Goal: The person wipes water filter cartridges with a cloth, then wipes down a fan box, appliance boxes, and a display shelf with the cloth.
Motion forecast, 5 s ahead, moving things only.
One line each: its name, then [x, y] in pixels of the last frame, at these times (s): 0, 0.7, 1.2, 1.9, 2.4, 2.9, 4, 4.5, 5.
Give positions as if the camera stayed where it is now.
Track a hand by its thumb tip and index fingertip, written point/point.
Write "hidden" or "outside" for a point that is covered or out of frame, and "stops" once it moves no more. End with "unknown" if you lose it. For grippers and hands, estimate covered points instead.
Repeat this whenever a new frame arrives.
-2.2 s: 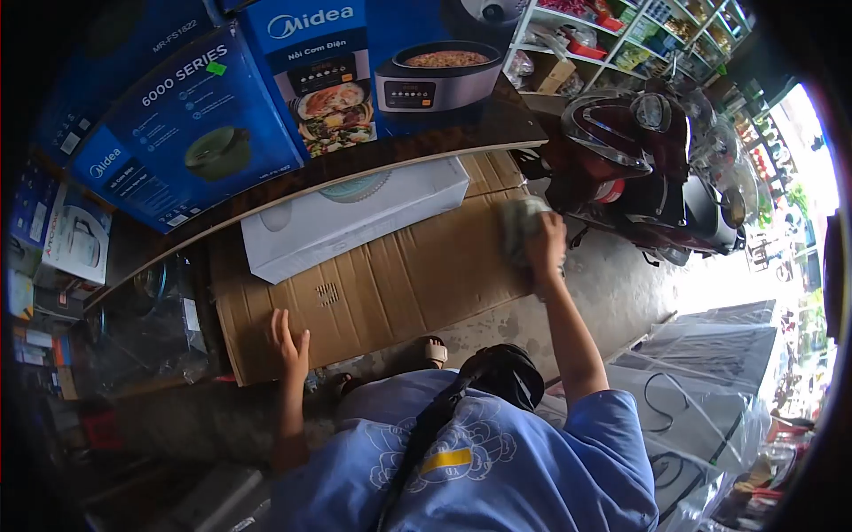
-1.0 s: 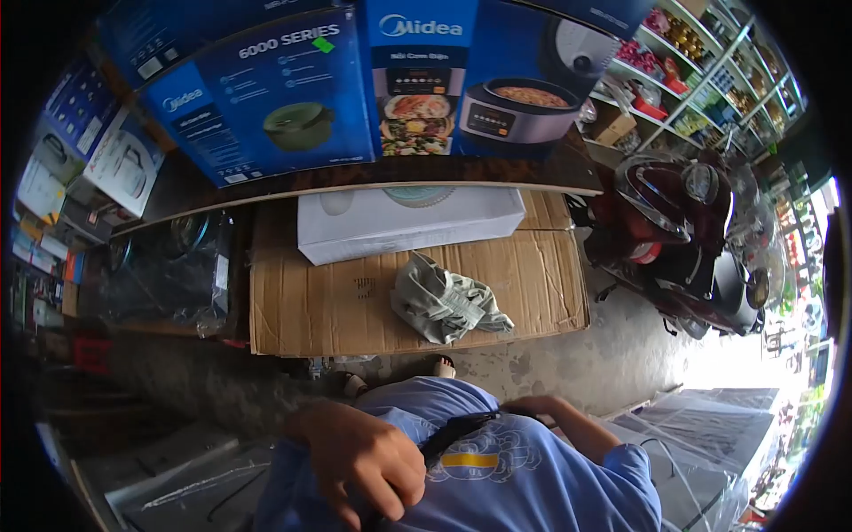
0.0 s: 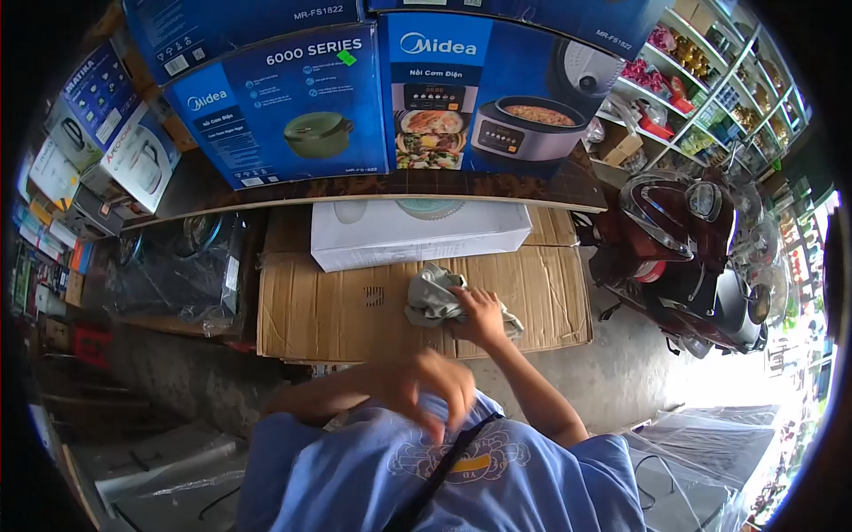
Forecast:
grey-green cleaning cloth: [443, 297] [508, 281] [528, 344] [301, 307] [405, 256] [464, 246] [329, 290] [503, 263] [356, 264]
white fan box: [419, 223] [416, 227] [430, 279] [434, 272] [432, 273] [432, 273] [432, 273] [419, 276] [427, 277]
left hand: [430, 432]/[442, 422] [324, 259]/[318, 259] [334, 357]/[325, 345] [336, 342]/[317, 313] [340, 382]/[335, 354] outside [492, 450]/[499, 438] [498, 279]/[495, 235] [352, 256]/[337, 234]
right hand: [455, 323]/[456, 290] [519, 289]/[520, 247] [550, 350]/[554, 318] [341, 334]/[331, 299] [415, 267]/[431, 240] [469, 263]/[496, 241] [370, 309]/[379, 258] [531, 285]/[543, 267] [535, 286]/[542, 268]

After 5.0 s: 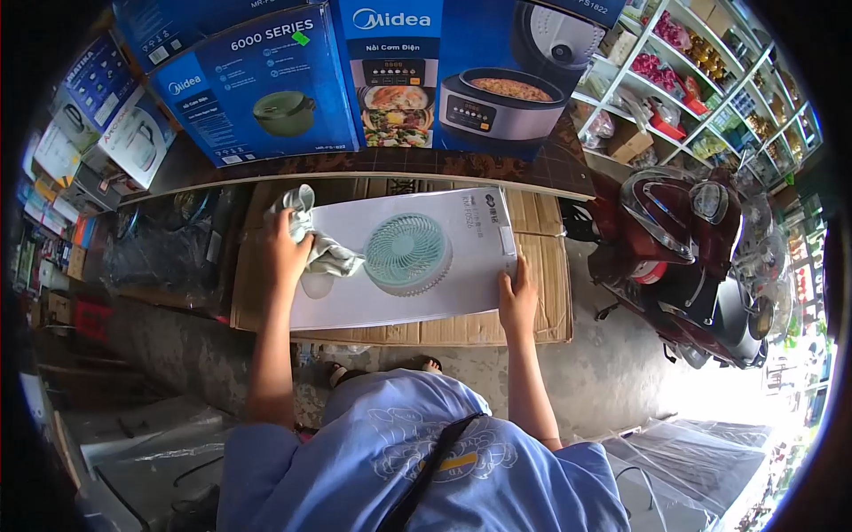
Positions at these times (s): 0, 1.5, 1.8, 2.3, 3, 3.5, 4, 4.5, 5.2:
grey-green cleaning cloth: [313, 239] hidden [388, 240] [533, 237] [500, 235] [364, 241] [486, 300] [560, 277] [529, 277]
white fan box: [397, 258] [410, 256] [410, 256] [410, 256] [407, 256] [405, 253] [402, 253] [423, 254] [402, 257]

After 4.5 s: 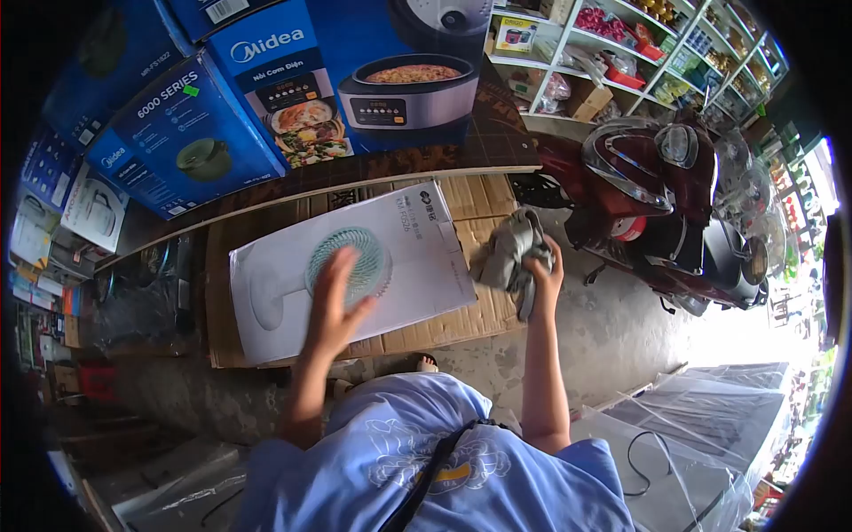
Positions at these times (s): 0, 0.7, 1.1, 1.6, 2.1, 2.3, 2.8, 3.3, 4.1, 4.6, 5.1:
grey-green cleaning cloth: [513, 261] [480, 267] [475, 319] [375, 361] [259, 389] [230, 383] [209, 262] [247, 300] [240, 286] [227, 311] [271, 258]
white fan box: [350, 271] [346, 272] [340, 278] [325, 285] [328, 281] [328, 281] [328, 281] [328, 281] [316, 283] [309, 308] [359, 325]
left hand: [370, 306]/[354, 257] [308, 355]/[277, 308] [298, 355]/[269, 312] [257, 340]/[235, 312] [252, 418]/[238, 372] [235, 394]/[224, 361] [202, 267]/[191, 252] [247, 326]/[229, 306] [234, 298]/[231, 275] [220, 335]/[226, 318] [258, 280]/[263, 252]
right hand: [524, 261]/[535, 236] [484, 262]/[475, 249] [483, 318]/[489, 298] [378, 357]/[398, 338] [262, 391]/[269, 374] [225, 398]/[229, 364] [146, 494]/[142, 487] [148, 514]/[140, 507] [246, 355]/[245, 304] [268, 390]/[247, 338] [355, 445]/[346, 403]

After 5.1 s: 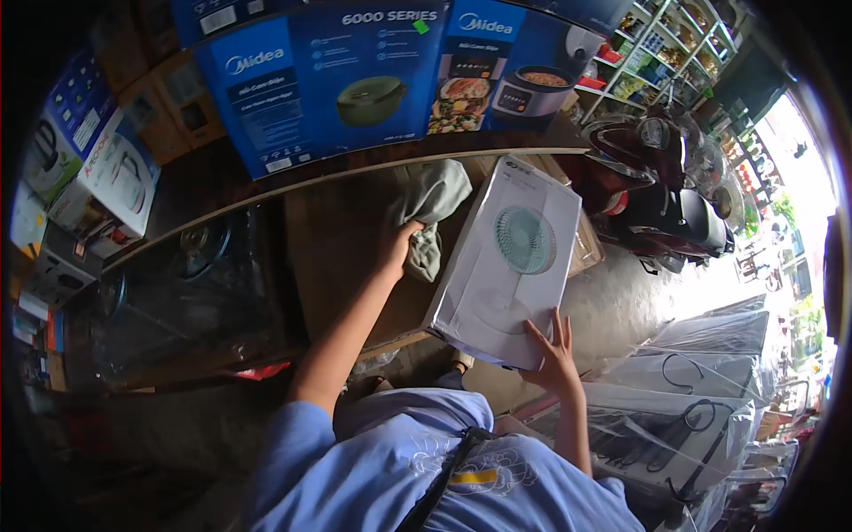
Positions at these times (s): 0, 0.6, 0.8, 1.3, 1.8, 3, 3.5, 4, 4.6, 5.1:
grey-green cleaning cloth: [429, 206] [483, 184] [476, 229] [419, 323] [369, 330] [327, 333] [362, 307] [554, 253] [512, 180] [513, 176]
white fan box: [507, 263] [524, 263] [526, 264] [506, 255] [456, 217] [448, 193] stops
left hand: [418, 227]/[409, 205] [474, 208]/[471, 189] [464, 259]/[468, 237] [411, 355]/[405, 329] [364, 360]/[349, 339] [328, 353]/[312, 332] [351, 328]/[357, 315] [464, 268]/[458, 237] [446, 217]/[444, 190] [666, 441]/[667, 433]
right hand: [525, 372]/[525, 325] [550, 369]/[565, 328] [550, 370]/[564, 326] [522, 364]/[539, 321] [430, 314]/[443, 266] outside/[204, 503] [402, 372]/[372, 289] [561, 254]/[565, 239] [490, 217]/[502, 180] [494, 217]/[504, 180]

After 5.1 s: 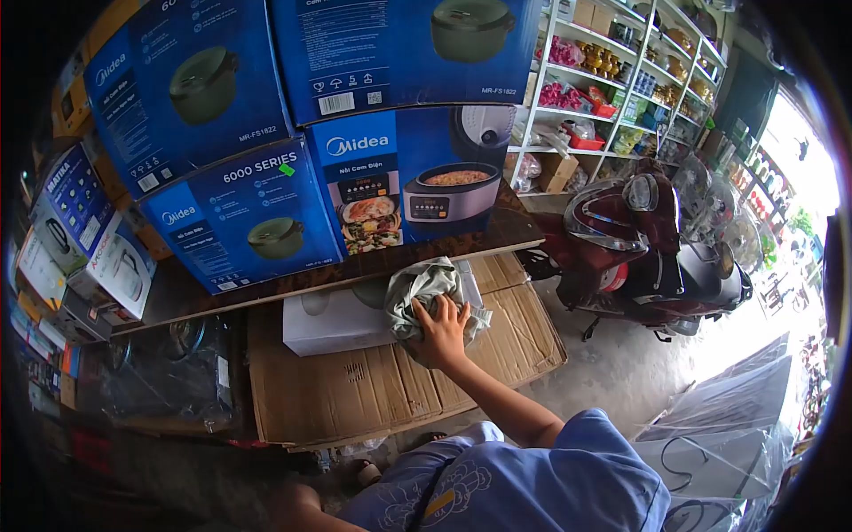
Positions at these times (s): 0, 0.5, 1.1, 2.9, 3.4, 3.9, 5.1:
grey-green cleaning cloth: [429, 294] [460, 268] [497, 238] [523, 235] [432, 273] [463, 182] [386, 248]

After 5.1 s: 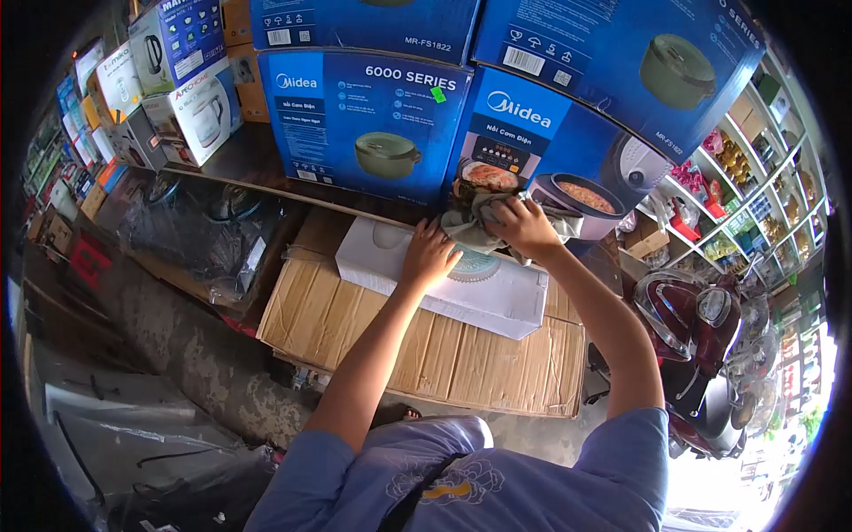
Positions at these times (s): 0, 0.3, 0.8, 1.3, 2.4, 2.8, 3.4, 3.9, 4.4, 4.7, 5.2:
grey-green cleaning cloth: [487, 223] [523, 117] [522, 143] [552, 227] [561, 173] outside [570, 29] [666, 8] [533, 23] [383, 125] outside
left hand: [458, 252]/[461, 226] [462, 251]/[464, 221] [461, 251]/[463, 222] [467, 255]/[466, 233] [578, 224]/[512, 137] unknown
right hand: [500, 227]/[487, 219] [537, 136]/[532, 107] [542, 155]/[531, 131] [564, 234]/[553, 222] [568, 205]/[589, 155] [714, 140]/[750, 127] [672, 140]/[676, 125] [673, 144]/[665, 130] [672, 142]/[668, 127] [671, 143]/[677, 136] [485, 100]/[483, 71]

